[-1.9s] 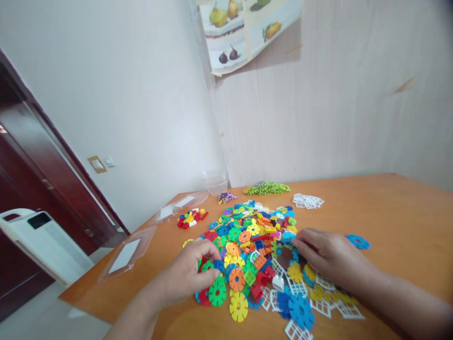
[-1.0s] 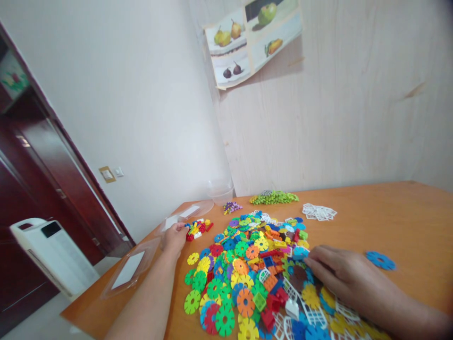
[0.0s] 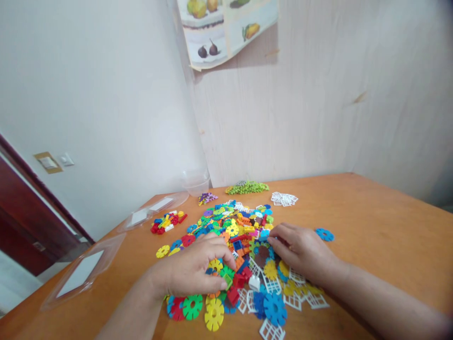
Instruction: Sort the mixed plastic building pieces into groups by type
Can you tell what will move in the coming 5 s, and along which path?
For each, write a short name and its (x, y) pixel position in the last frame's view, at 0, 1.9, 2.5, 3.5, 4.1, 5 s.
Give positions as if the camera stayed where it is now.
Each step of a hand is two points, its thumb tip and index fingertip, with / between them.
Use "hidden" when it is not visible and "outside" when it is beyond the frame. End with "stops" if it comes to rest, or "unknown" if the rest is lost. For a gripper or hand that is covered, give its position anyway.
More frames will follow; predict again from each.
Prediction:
light green brick: (227, 277) hidden hidden (180, 212) stops
right hand: (273, 241)/(272, 243) (276, 234)/(270, 233) outside/(226, 281) (221, 246)/(218, 228) (221, 218)/(226, 212) (227, 237)/(228, 227)

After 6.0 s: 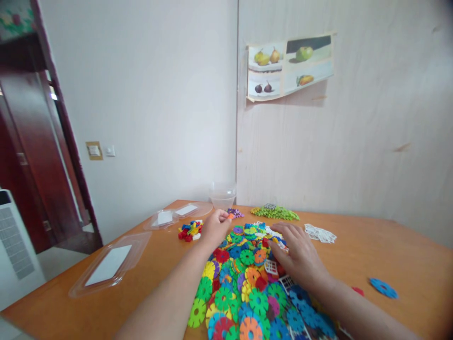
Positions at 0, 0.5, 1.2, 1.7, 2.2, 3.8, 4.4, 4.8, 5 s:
orange brick: (231, 217) (200, 218) (200, 222) hidden hidden hidden hidden hidden hidden
left hand: (232, 219)/(229, 219) (197, 219)/(199, 218) (194, 223)/(199, 224) (205, 217)/(207, 217) (247, 230)/(249, 231) unknown
right hand: (271, 242)/(270, 230) (279, 238)/(276, 229) (280, 237)/(277, 230) (284, 237)/(279, 231) (278, 255)/(282, 251) (278, 249)/(273, 240) stops

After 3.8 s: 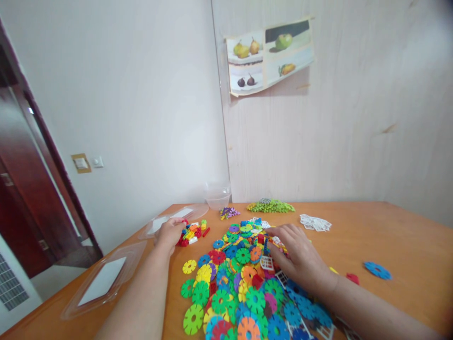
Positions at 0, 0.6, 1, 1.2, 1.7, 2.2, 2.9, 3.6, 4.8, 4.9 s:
long blue brick: hidden hidden (266, 246) (266, 246) (266, 246) (268, 240) (219, 218) (200, 224) (202, 231) (202, 231)
right hand: (272, 245)/(267, 236) (272, 245)/(265, 237) (273, 244)/(266, 236) (275, 243)/(267, 236) (270, 256)/(263, 244) (267, 249)/(265, 235) (268, 246)/(264, 223) (270, 244)/(264, 224) (273, 255)/(268, 256) (272, 264)/(264, 263)

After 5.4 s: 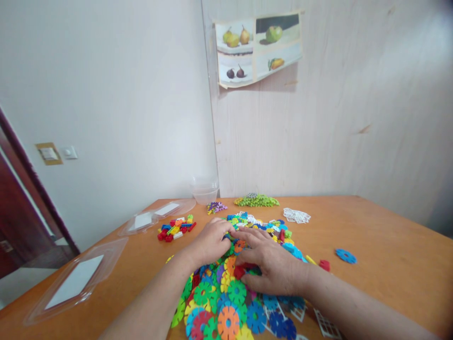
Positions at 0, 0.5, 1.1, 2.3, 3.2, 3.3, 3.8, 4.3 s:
flat red brick: hidden (247, 237) (173, 216) (176, 225) hidden hidden hidden hidden
left hand: (225, 241)/(238, 239) (249, 237)/(249, 235) (177, 218)/(176, 217) (175, 227)/(176, 224) (224, 238)/(228, 238) (226, 242)/(232, 243) (227, 243)/(234, 243) (229, 239)/(236, 238)
right hand: (247, 278)/(240, 272) (249, 244)/(245, 237) (251, 241)/(247, 226) (252, 239)/(247, 226) (253, 263)/(249, 263) (251, 267)/(249, 265) (245, 263)/(245, 265) (248, 248)/(247, 256)

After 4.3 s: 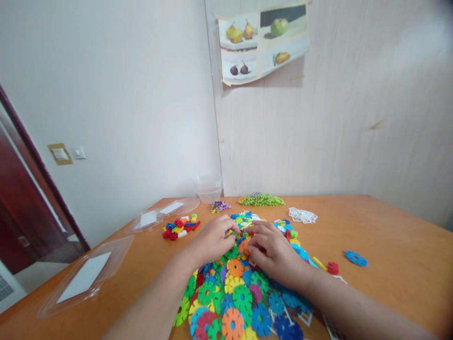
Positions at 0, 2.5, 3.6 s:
left hand: (233, 238)/(240, 238) (164, 211)/(167, 214) (220, 228)/(224, 221)
right hand: (252, 247)/(251, 256) (259, 232)/(255, 227) (261, 231)/(256, 224)

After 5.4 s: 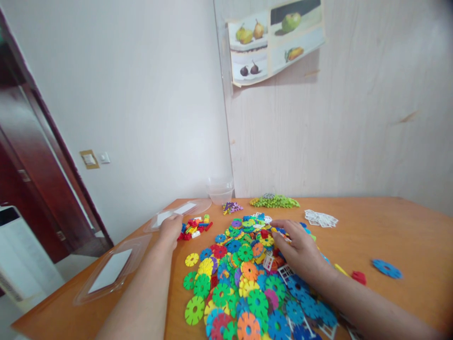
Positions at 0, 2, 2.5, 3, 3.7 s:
thin red brick: hidden (184, 219) (188, 220) (194, 222) hidden
left hand: (183, 214)/(184, 216) (190, 220)/(186, 220) unknown
right hand: (276, 233)/(270, 226) (277, 232)/(271, 220) (277, 231)/(271, 220) (282, 224)/(277, 214) (326, 206)/(316, 207)

